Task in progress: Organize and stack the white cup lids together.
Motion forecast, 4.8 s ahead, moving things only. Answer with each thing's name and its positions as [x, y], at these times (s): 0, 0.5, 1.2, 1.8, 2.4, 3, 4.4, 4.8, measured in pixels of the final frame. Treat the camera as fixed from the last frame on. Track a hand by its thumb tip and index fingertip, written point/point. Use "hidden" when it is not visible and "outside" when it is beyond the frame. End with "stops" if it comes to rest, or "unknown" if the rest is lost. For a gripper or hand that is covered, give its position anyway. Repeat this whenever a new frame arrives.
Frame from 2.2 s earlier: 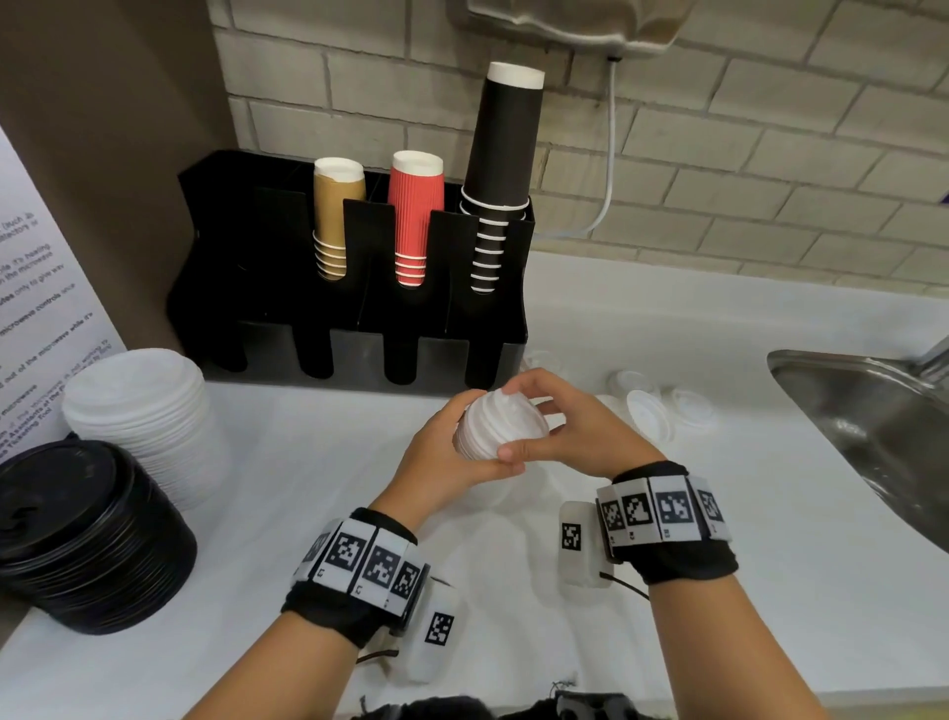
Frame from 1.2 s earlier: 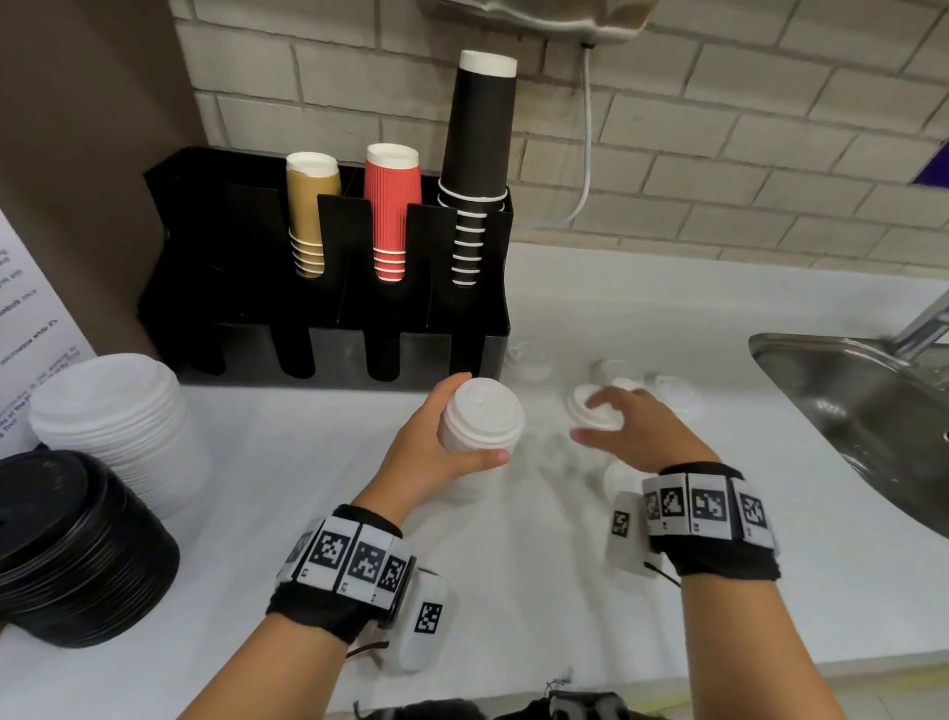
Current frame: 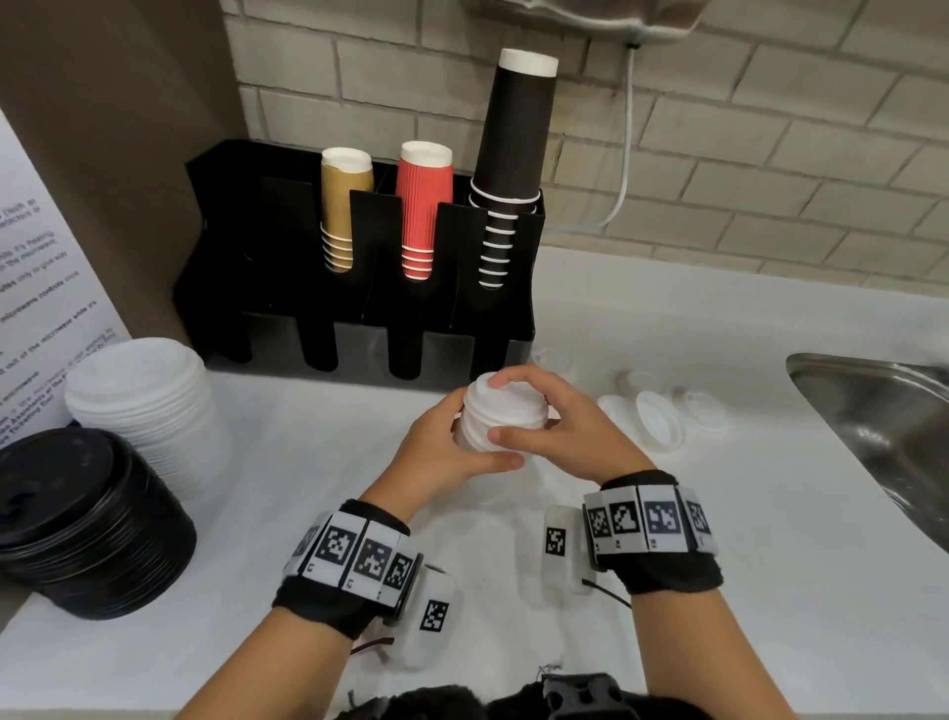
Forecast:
small white lid: [552, 362] [552, 362] [552, 362] [552, 362] [549, 363] [547, 363] [507, 410] [506, 408]
small white lid: [618, 416] [618, 416] [618, 416] hidden hidden hidden [591, 433] [570, 430]
right hand: [491, 433]/[494, 387] [488, 451]/[495, 402] [497, 444]/[501, 408] [550, 342]/[551, 337] [536, 390]/[557, 369] [539, 366]/[548, 347] [581, 432]/[606, 414] [572, 450]/[573, 421]

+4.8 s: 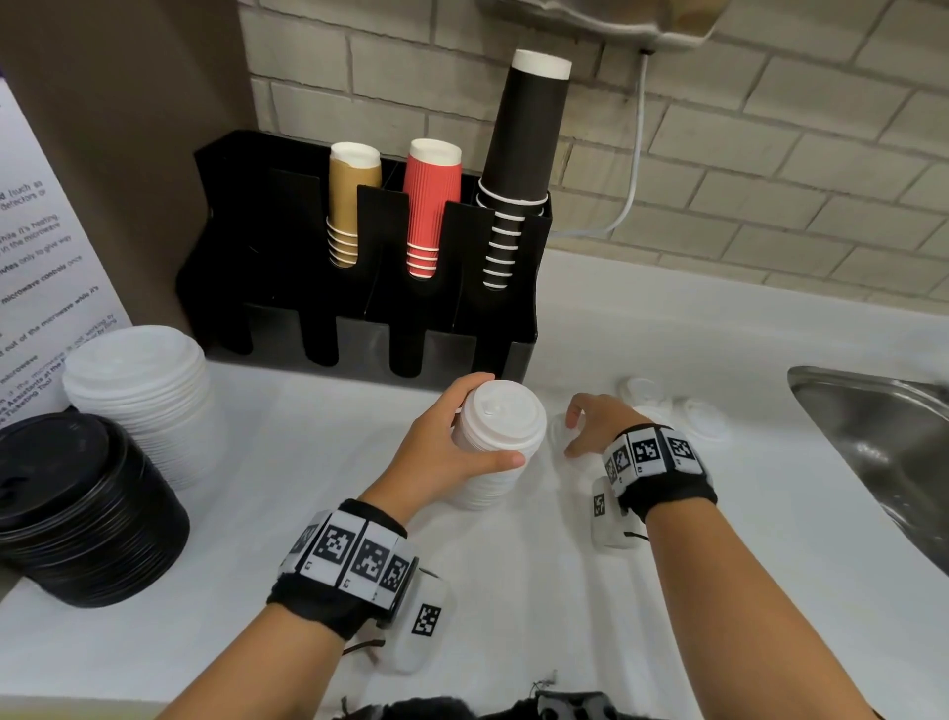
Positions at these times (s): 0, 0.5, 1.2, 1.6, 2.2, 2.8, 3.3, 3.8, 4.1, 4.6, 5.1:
small white lid: [568, 434] [528, 406] [505, 409] [504, 407] [505, 406] hidden hidden hidden hidden hidden hidden
small white lid: hidden hidden hidden hidden [630, 413] [505, 384] [504, 397] stops
small white lid: [642, 393] [642, 393] [642, 393] [642, 393] [642, 393] [642, 393] [642, 393] [636, 410] [634, 417] [630, 426] [612, 376]
left hand: [518, 457]/[493, 379] [520, 455]/[493, 383] [523, 460]/[496, 388] [519, 450]/[496, 377] [517, 449]/[494, 378] [519, 447]/[495, 373] [519, 444]/[498, 377] [515, 444]/[499, 372] stops
right hand: [570, 454]/[571, 425] [519, 420]/[533, 373] [494, 430]/[489, 379] [571, 376]/[582, 362] [617, 437]/[623, 398] [504, 416]/[507, 378] [507, 440]/[499, 396] [545, 374]/[550, 353] [617, 412]/[644, 395] [617, 420]/[647, 408] [597, 364]/[617, 356]

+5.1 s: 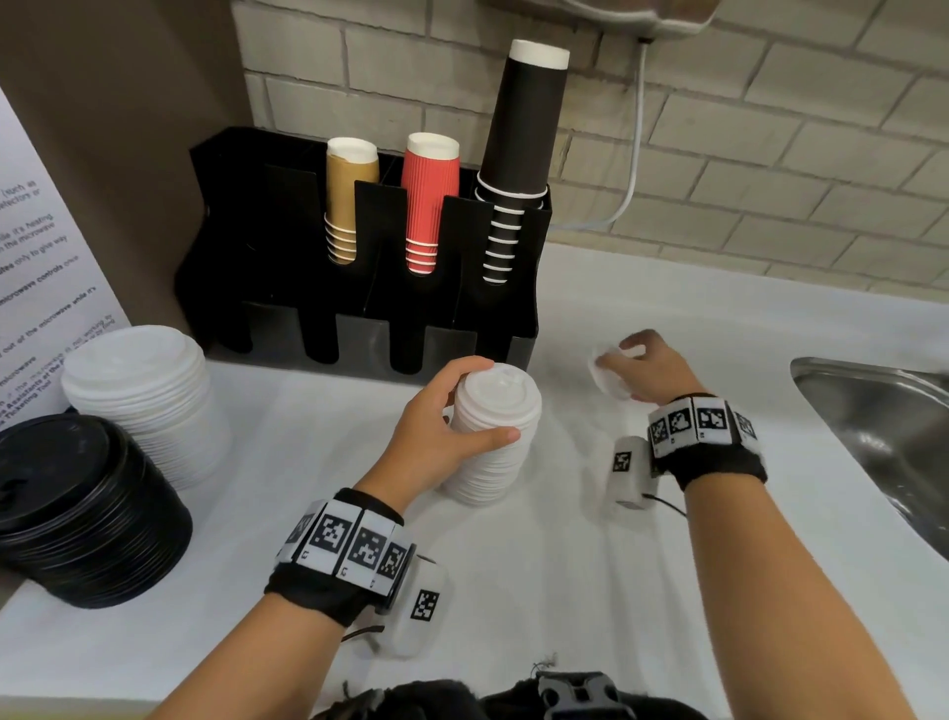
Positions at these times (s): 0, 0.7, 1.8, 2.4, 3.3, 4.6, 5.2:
tall stack of small white lids: [491, 430] [493, 436] [495, 430] [496, 432] [494, 436] [544, 408] [559, 381]
small white lid: [614, 370] [510, 383] [503, 390] [504, 391] hidden hidden hidden
small white lid: [701, 411] [701, 411] [685, 426] [562, 361] [508, 390] hidden hidden
short stack of small white lids: hidden hidden hidden hidden hidden [563, 356] [382, 362]
left hand: [513, 433]/[491, 367] [518, 438]/[447, 336] [515, 424]/[496, 376] [523, 432]/[481, 350] [508, 449]/[473, 391] [425, 406]/[432, 381] [377, 326]/[408, 324]
right hand: [599, 357]/[618, 349] [493, 397]/[492, 366] [671, 422]/[684, 415] [566, 345]/[555, 335] [490, 410]/[491, 360] [549, 400]/[539, 336] [368, 404]/[358, 316]

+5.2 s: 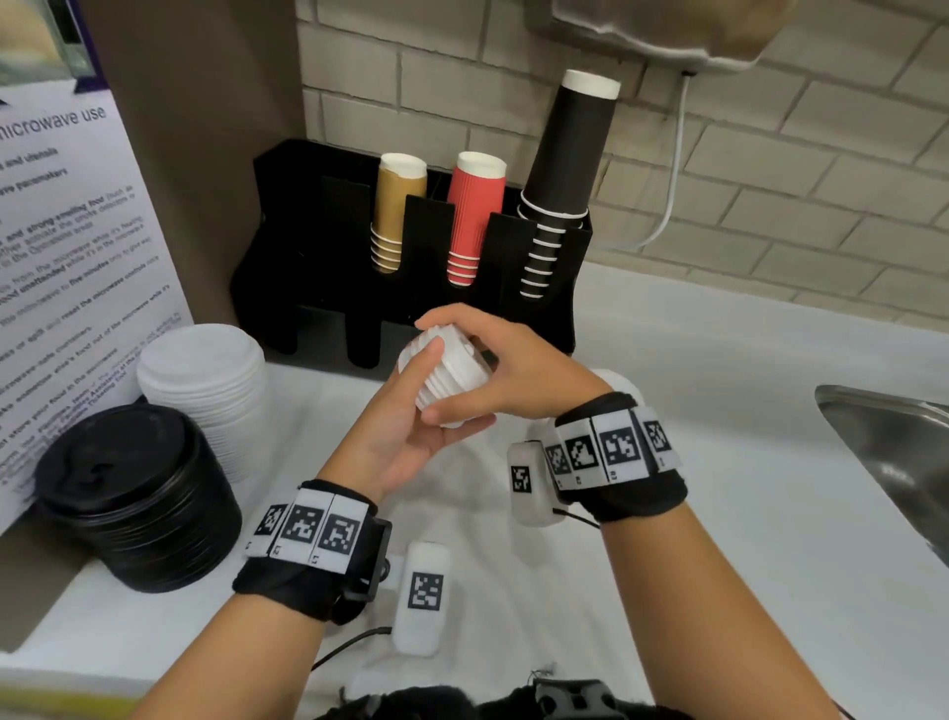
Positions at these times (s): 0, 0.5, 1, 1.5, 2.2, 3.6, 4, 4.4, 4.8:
short stack of small white lids: [443, 371] [398, 376] [412, 378] [409, 376] [400, 357] [362, 338] stops
short stack of small white lids: hidden hidden hidden hidden hidden hidden hidden [602, 378] [444, 367]
left hand: [441, 337]/[461, 335] [387, 328]/[428, 336] [382, 325]/[437, 340] [386, 319]/[435, 332] [363, 310]/[417, 320] [353, 372]/[364, 369] [376, 370]/[388, 368] [401, 376]/[412, 374] [434, 357]/[446, 333]
right hand: [429, 411]/[420, 326] [394, 408]/[386, 326] [409, 412]/[395, 335] [400, 407]/[392, 328] [383, 401]/[369, 317] [399, 287]/[406, 278] [560, 383]/[606, 350] [569, 392]/[608, 354] [419, 395]/[430, 331]

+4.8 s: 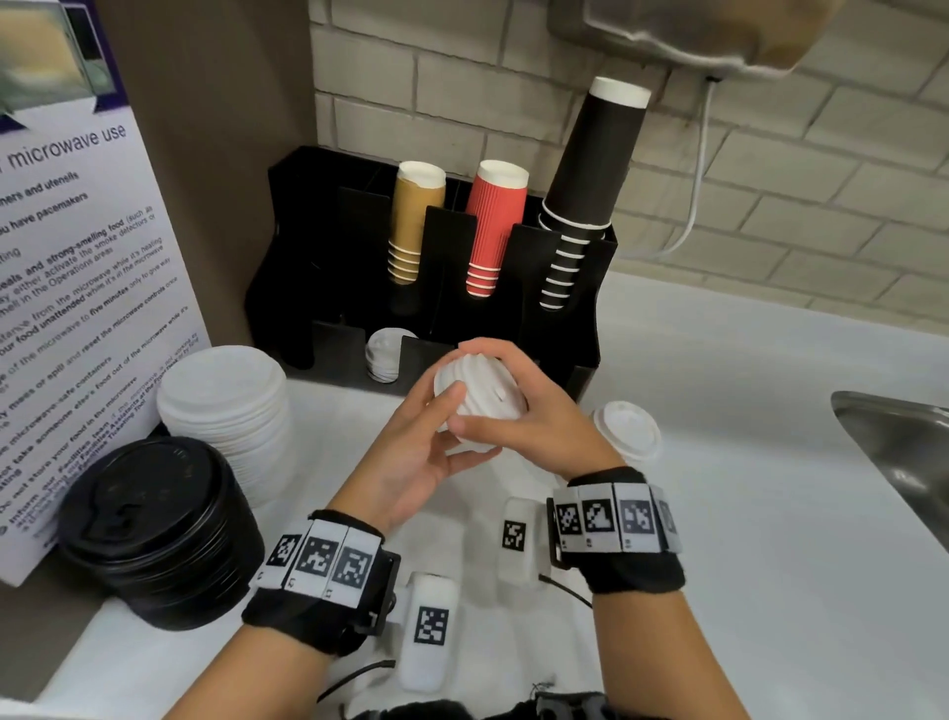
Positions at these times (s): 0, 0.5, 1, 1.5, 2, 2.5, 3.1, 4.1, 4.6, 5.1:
short stack of small white lids: [479, 393] [471, 413] [465, 408] [429, 297] [365, 322] [369, 340] [388, 336] stops
short stack of small white lids: hidden hidden hidden hidden hidden hidden hidden [565, 401] [498, 417] [480, 406]
left hand: [467, 382]/[474, 352] [473, 409]/[472, 367] [474, 406]/[466, 364] [384, 356]/[408, 358] [368, 387]/[390, 392] [370, 386]/[393, 391] [404, 388]/[419, 385] [474, 401]/[484, 388] [487, 418]/[489, 372] [466, 406]/[470, 368]
right hand: [451, 421]/[461, 352] [464, 450]/[465, 367] [455, 454]/[460, 365] [419, 346]/[431, 259] [384, 355]/[386, 295] [380, 346]/[383, 302] [559, 386]/[589, 353] [533, 433]/[556, 357] [472, 459]/[474, 373] [466, 450]/[469, 362]

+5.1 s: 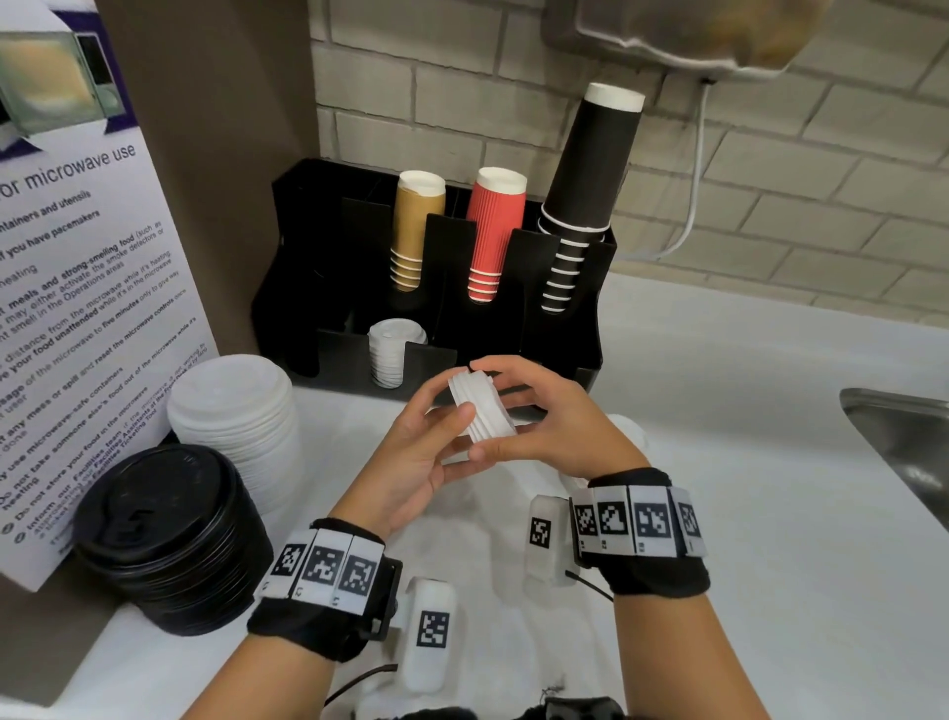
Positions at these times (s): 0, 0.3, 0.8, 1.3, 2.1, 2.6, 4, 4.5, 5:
short stack of small white lids: [482, 408] [447, 319] [376, 320] [380, 322] [395, 326] stops
short stack of small white lids: hidden hidden hidden hidden [610, 438] [516, 394] [505, 397] [470, 377] [387, 304]
left hand: [469, 408]/[472, 371] [413, 369]/[428, 365] [399, 391]/[407, 390] [395, 390]/[408, 386] [431, 399]/[444, 398] [527, 447]/[498, 357] [506, 442]/[486, 347] [488, 435]/[446, 336] [416, 409]/[418, 391]
right hand: [469, 452]/[471, 365] [435, 366]/[444, 286] [391, 348]/[381, 293] [378, 347]/[387, 289] [579, 459]/[614, 415] [494, 423]/[500, 357] [489, 430]/[491, 355] [453, 414]/[457, 341] [396, 337]/[386, 279]

